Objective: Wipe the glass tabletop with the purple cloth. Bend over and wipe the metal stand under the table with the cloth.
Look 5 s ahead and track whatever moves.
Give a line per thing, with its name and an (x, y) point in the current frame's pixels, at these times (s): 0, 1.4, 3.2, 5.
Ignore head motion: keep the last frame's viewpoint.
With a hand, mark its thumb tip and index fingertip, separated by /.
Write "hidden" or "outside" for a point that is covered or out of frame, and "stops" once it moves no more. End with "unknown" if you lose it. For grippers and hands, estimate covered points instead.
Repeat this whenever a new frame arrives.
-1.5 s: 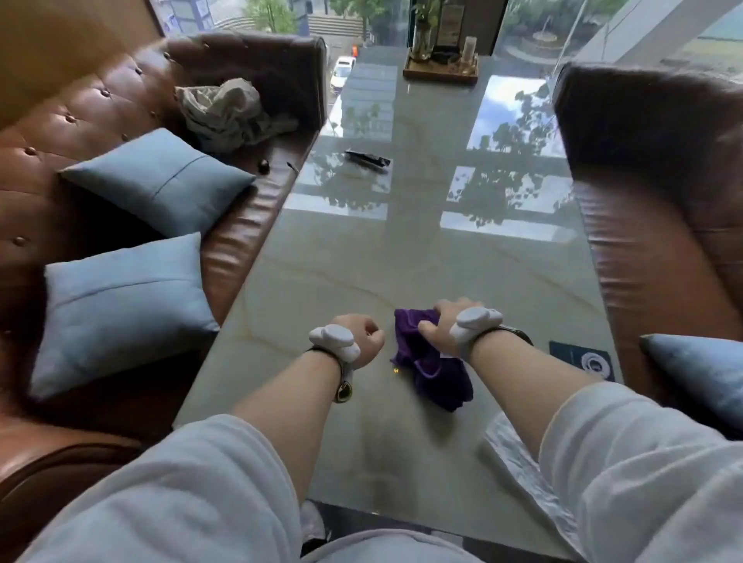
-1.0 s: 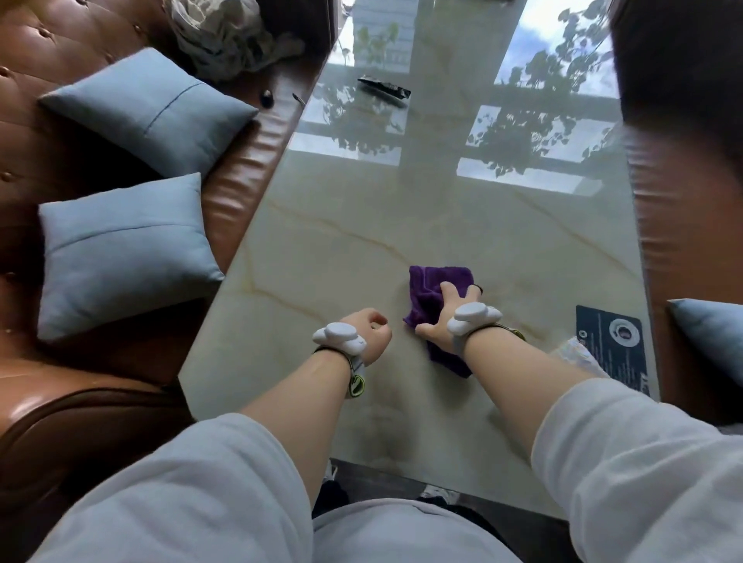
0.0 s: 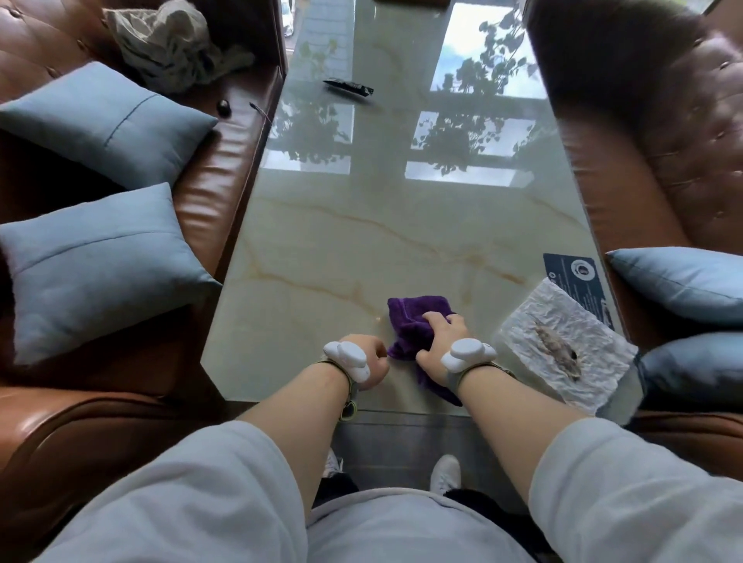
purple cloth: (418, 331) (374, 541) (359, 443) (373, 370)
left hand: (381, 352)/(383, 356) (330, 562)/(334, 562) (338, 462)/(333, 456) (334, 375)/(319, 384)
right hand: (422, 351)/(425, 316) (379, 533)/(361, 507) (361, 443)/(354, 432) (377, 368)/(374, 359)

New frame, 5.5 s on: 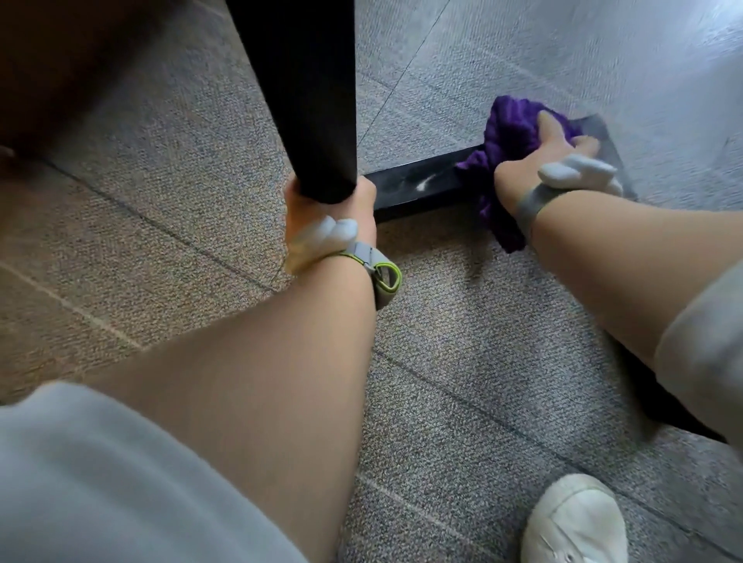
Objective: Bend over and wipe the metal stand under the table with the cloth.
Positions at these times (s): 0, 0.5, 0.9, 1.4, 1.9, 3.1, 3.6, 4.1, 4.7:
purple cloth: (502, 190) (495, 154) (398, 166) (395, 183) (414, 172) (392, 175) (395, 180) (386, 332) outside

